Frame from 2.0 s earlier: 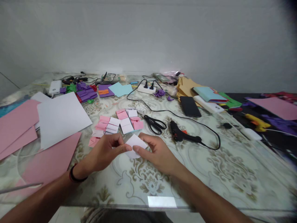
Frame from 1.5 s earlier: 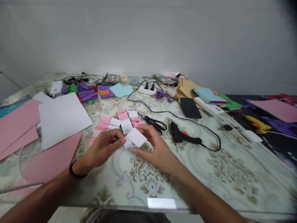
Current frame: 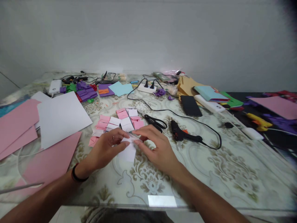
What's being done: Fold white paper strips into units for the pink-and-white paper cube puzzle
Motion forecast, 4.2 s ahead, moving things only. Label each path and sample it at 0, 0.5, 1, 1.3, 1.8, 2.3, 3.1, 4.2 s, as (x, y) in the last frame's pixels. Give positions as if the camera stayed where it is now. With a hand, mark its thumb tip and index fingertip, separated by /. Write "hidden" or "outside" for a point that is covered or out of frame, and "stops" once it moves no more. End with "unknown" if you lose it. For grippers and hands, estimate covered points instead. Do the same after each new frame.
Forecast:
white folded paper strip: (130, 142) (130, 141) (130, 138) (132, 136) (131, 135) (131, 135) (130, 138) (131, 144)
left hand: (128, 141)/(128, 139) (129, 141)/(129, 139) (128, 139)/(128, 138) (128, 140)/(128, 139) (127, 141)/(126, 138) (127, 141)/(127, 140) (129, 142)/(131, 141) (129, 145)/(131, 147)
right hand: (136, 140)/(132, 134) (136, 141)/(130, 141) (135, 140)/(132, 141) (138, 139)/(134, 141) (139, 138)/(135, 141) (136, 140)/(135, 141) (136, 141)/(133, 142) (135, 144)/(133, 146)

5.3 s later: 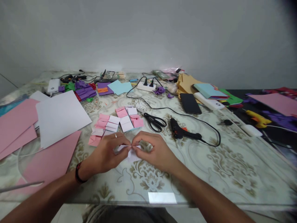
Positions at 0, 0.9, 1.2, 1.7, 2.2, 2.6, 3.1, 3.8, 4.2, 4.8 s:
white folded paper strip: (130, 148) (131, 148) (132, 151) (136, 143) (134, 142) (133, 137) (134, 141) (137, 143) (136, 150) (131, 143)
left hand: (129, 146)/(131, 150) (129, 146)/(130, 148) (127, 149)/(127, 152) (130, 143)/(129, 139) (128, 143)/(132, 138) (125, 138)/(125, 139) (127, 140)/(131, 144) (131, 144)/(131, 144) (132, 152)/(134, 140) (127, 139)/(129, 134)
right hand: (135, 147)/(133, 149) (133, 147)/(134, 149) (135, 150)/(134, 152) (139, 137)/(140, 140) (135, 138)/(136, 140) (136, 138)/(130, 135) (134, 143)/(132, 135) (137, 142)/(134, 130) (136, 150)/(135, 144) (135, 145)/(138, 138)

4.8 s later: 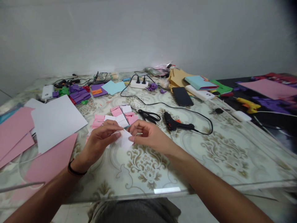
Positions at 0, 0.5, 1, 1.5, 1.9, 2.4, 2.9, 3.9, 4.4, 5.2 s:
white folded paper strip: (125, 139) (122, 132) (124, 131) (125, 131) (123, 133) (125, 134) (127, 132) (125, 128) (124, 130) (127, 130)
left hand: (120, 135)/(122, 130) (121, 134)/(121, 126) (121, 135)/(122, 128) (122, 135)/(123, 129) (119, 133)/(119, 126) (121, 135)/(121, 128) (120, 138)/(122, 128) (122, 133)/(118, 133) (120, 135)/(119, 137) (122, 140)/(121, 130)
right hand: (128, 140)/(131, 134) (129, 137)/(126, 131) (129, 134)/(129, 132) (128, 136)/(127, 131) (129, 137)/(125, 133) (129, 136)/(127, 131) (130, 135)/(128, 125) (127, 133)/(132, 132) (126, 134)/(131, 135) (126, 134)/(135, 141)

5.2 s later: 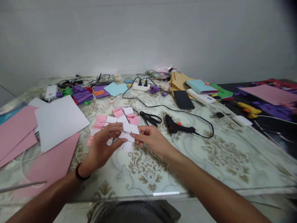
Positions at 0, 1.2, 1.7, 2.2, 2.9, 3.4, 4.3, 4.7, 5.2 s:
white folded paper strip: (129, 131) (129, 129) (125, 131) (126, 128) (124, 131) (123, 135) (125, 134) (125, 134) (127, 135)
left hand: (124, 140)/(124, 131) (125, 137)/(123, 129) (124, 134)/(119, 130) (122, 136)/(121, 136) (122, 136)/(124, 133) (123, 136)/(125, 134) (128, 143)/(130, 133) (121, 134)/(125, 131) (124, 139)/(122, 127)
right hand: (128, 135)/(137, 142) (130, 131)/(136, 138) (127, 134)/(130, 132) (130, 135)/(130, 126) (127, 139)/(126, 138) (129, 140)/(127, 135) (130, 139)/(130, 134) (130, 137)/(132, 132) (128, 138)/(131, 134)

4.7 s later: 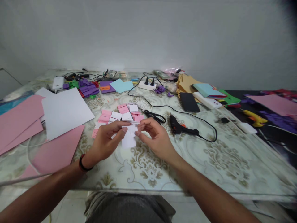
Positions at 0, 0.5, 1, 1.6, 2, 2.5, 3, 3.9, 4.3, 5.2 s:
white folded paper strip: (131, 129) (133, 130) (134, 133) (132, 138) (133, 133) (128, 131) (133, 138) (134, 139) (129, 133) (129, 135)
left hand: (127, 128)/(132, 126) (130, 134)/(129, 121) (130, 130)/(128, 134) (132, 136)/(130, 140) (131, 132)/(129, 121) (127, 126)/(124, 120) (130, 133)/(131, 133) (127, 138)/(132, 133) (128, 130)/(129, 133) (130, 133)/(127, 139)
right hand: (136, 132)/(138, 127) (135, 133)/(137, 130) (136, 130)/(137, 121) (136, 134)/(132, 125) (139, 128)/(137, 126) (141, 136)/(131, 127) (136, 138)/(131, 134) (135, 137)/(131, 135) (137, 136)/(138, 131) (140, 137)/(130, 138)

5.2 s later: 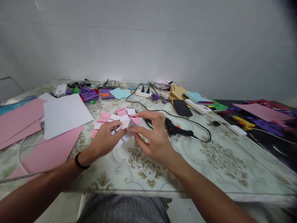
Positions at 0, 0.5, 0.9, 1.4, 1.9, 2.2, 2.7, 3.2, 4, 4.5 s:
white folded paper strip: (127, 129) (128, 129) (130, 128) (131, 126) (134, 122) (133, 122) (135, 135) (130, 130) stops
left hand: (127, 128)/(124, 134) (125, 129)/(126, 134) (131, 132)/(129, 136) (129, 130)/(130, 131) (127, 130)/(124, 122) (126, 130)/(125, 124) (125, 137)/(124, 133) (129, 137)/(130, 131) (124, 131)/(126, 128) (124, 132)/(124, 129)
right hand: (137, 131)/(127, 129) (132, 133)/(127, 130) (131, 134)/(130, 133) (132, 130)/(130, 133) (130, 131)/(144, 115) (131, 128)/(140, 114) (128, 136)/(133, 120) (133, 129)/(130, 129) (132, 130)/(131, 127) (130, 133)/(130, 123)

